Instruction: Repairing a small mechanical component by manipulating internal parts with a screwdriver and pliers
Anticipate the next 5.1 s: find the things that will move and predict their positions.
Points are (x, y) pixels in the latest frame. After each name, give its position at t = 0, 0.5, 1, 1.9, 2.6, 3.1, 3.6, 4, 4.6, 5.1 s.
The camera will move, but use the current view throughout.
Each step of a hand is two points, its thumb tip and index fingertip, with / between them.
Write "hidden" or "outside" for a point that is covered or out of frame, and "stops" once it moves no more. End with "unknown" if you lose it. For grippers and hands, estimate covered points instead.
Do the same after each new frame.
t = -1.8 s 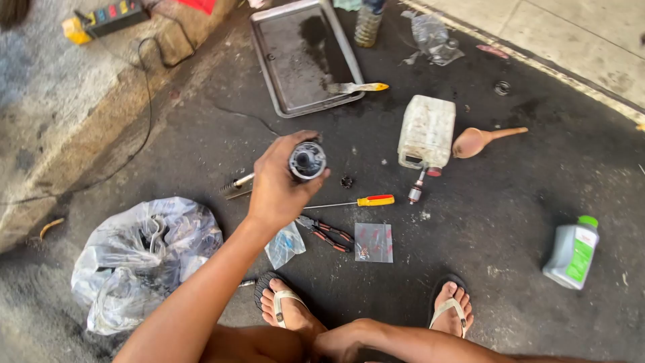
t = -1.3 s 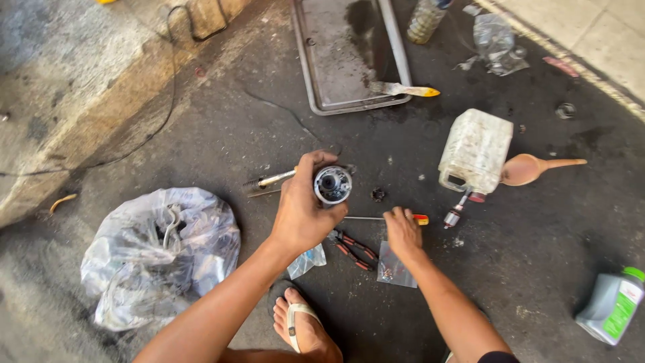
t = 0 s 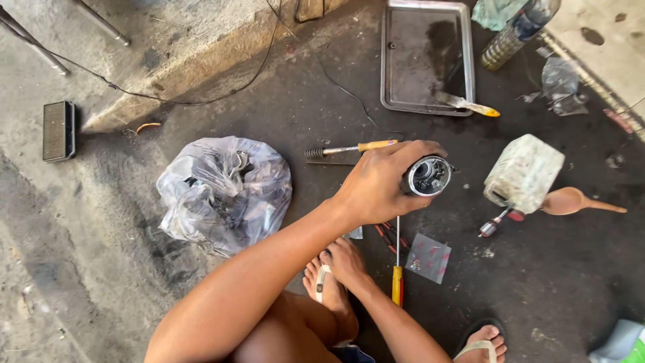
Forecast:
cylindrical metal motor housing: (427, 176) (394, 154) (415, 196) (438, 226) (561, 258) outside outside outside outside outside
red and yellow screwdriver: (397, 266) (397, 266) (407, 269) outside hidden hidden hidden hidden hidden hidden
left hand: (432, 194)/(442, 149) (397, 173)/(404, 125) (415, 211)/(432, 175) (455, 238)/(469, 211) (567, 292)/(592, 253) outside outside outside outside outside
right hand: (325, 256)/(325, 249) (338, 247)/(345, 241) (403, 255)/(416, 254) (542, 261)/(517, 271) outside outside outside outside outside outside

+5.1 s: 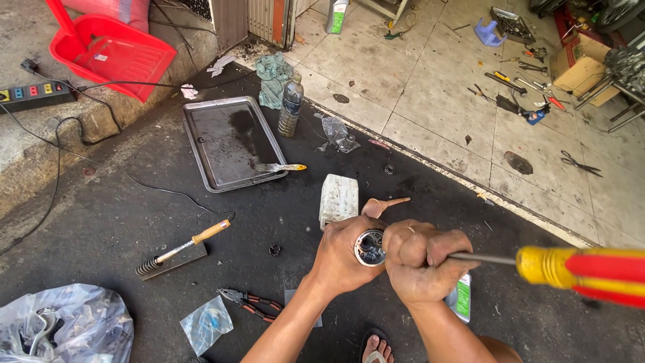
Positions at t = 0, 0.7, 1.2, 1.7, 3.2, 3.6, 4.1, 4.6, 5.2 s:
cylindrical metal motor housing: (371, 247) (368, 250) (367, 251) (368, 249) (379, 256) (369, 253) (365, 254) (376, 261) (367, 256)
red and yellow screwdriver: (532, 264) (507, 278) (495, 276) (493, 280) (503, 286) (497, 317) (492, 300) (490, 213) (504, 313)
left hand: (386, 256)/(380, 235) (383, 259)/(380, 236) (385, 261)/(381, 239) (385, 261)/(380, 239) (386, 271)/(390, 249) (377, 272)/(378, 248) (375, 269)/(374, 247) (388, 279)/(381, 246) (386, 273)/(384, 250)
right hand: (478, 265)/(434, 260) (452, 278)/(425, 270) (446, 279)/(418, 270) (433, 272)/(415, 267) (561, 335)/(481, 278) (526, 351)/(473, 303) (522, 340)/(448, 302) (455, 236)/(416, 224) (479, 312)/(426, 291)

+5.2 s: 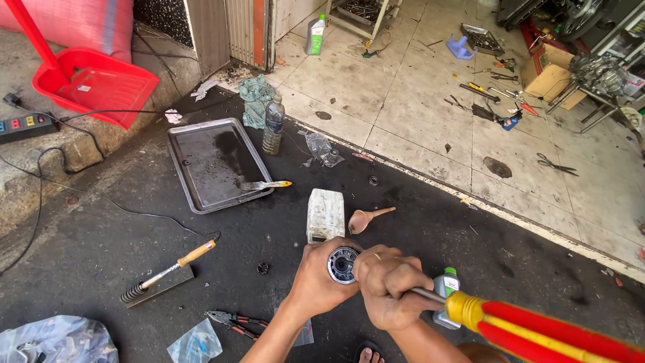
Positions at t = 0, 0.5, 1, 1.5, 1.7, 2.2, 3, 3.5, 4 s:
cylindrical metal motor housing: (343, 265) (345, 265) (343, 270) (341, 265) (343, 264) (344, 262) (338, 251) (331, 260) (252, 208)
red and yellow screwdriver: (464, 309) (471, 330) (450, 349) (467, 342) (469, 334) (477, 306) (446, 281) (444, 302) (377, 198)
left hand: (362, 281)/(359, 259) (360, 271)/(356, 248) (350, 276)/(353, 254) (358, 277)/(354, 253) (356, 279)/(356, 253) (361, 274)/(356, 251) (354, 262)/(346, 244) (346, 266)/(343, 244) (264, 218)/(249, 199)
right hand: (438, 309)/(395, 294) (442, 322)/(402, 303) (431, 344)/(388, 327) (451, 338)/(400, 310) (442, 332)/(396, 307) (465, 306)/(414, 288) (424, 284)/(384, 276) (422, 300)/(380, 290) (371, 216)/(352, 231)

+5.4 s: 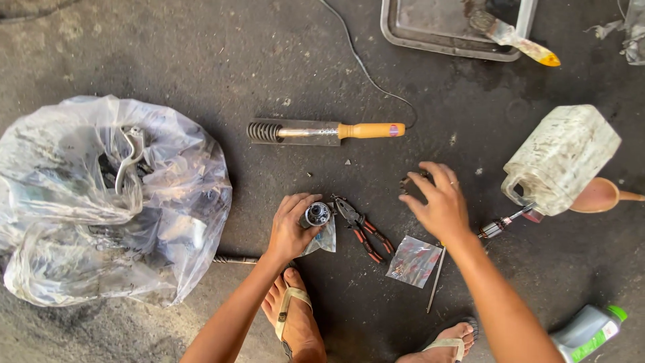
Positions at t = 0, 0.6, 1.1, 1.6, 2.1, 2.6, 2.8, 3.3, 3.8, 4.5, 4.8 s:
cylindrical metal motor housing: (316, 214) (317, 226) (320, 232) (321, 230) (321, 231) (322, 232) (322, 233) (321, 234) (323, 234) (319, 232) (317, 234)
left hand: (324, 225)/(321, 197) (325, 242)/(324, 206) (322, 245)/(325, 212) (324, 247)/(327, 214) (324, 247)/(328, 216) (321, 246)/(329, 217) (321, 246)/(329, 217) (320, 247)/(328, 218) (324, 247)/(328, 218) stops
right hand: (402, 197)/(409, 176) (321, 240)/(316, 215) (327, 244)/(312, 225) (328, 246)/(327, 237) (330, 247)/(328, 238) (329, 244)/(327, 241) (330, 243)/(328, 238) (336, 249)/(332, 235) (330, 248)/(328, 241) (320, 247)/(320, 233) (318, 241)/(316, 231)

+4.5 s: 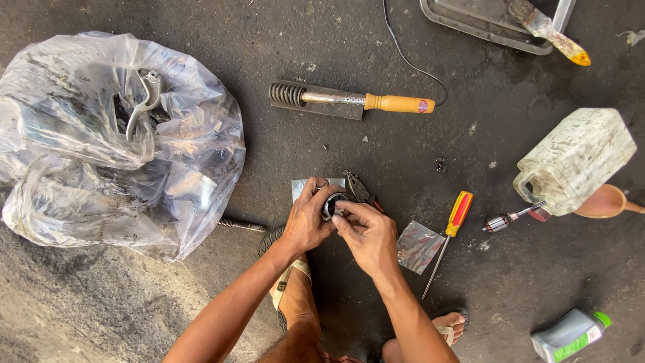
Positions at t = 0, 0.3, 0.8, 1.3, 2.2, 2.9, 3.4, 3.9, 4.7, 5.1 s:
cylindrical metal motor housing: (337, 206) (335, 207) (334, 208) (332, 211) (337, 202) outside hidden outside outside outside
left hand: (339, 218)/(343, 190) (341, 221)/(346, 191) (338, 225)/(343, 193) (339, 228)/(344, 196) (336, 219)/(341, 184) outside/(516, 342) unknown
right hand: (338, 221)/(339, 207) (338, 213)/(337, 204) (347, 205)/(336, 198) (347, 207)/(338, 199) (368, 205)/(369, 198) outside unknown

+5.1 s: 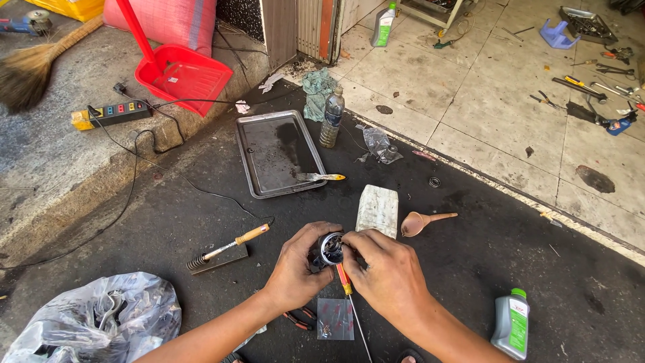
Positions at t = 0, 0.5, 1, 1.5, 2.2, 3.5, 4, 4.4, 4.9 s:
cylindrical metal motor housing: (330, 249) (331, 247) (333, 248) (328, 250) (328, 245) (323, 241) (320, 238) (324, 238) (306, 235)
left hand: (330, 272)/(339, 229) (330, 268)/(338, 227) (327, 271)/(340, 229) (326, 271)/(340, 230) (333, 271)/(337, 225) (325, 246)/(328, 224) (321, 240)/(326, 223) (325, 236)/(331, 220) (302, 231)/(316, 224)
right hand: (350, 252)/(346, 242) (350, 252)/(345, 238) (352, 253)/(340, 239) (350, 255)/(334, 236) (348, 257)/(337, 236) (339, 245)/(335, 234) (332, 237)/(326, 233) (334, 235)/(336, 220) (351, 269)/(349, 262)

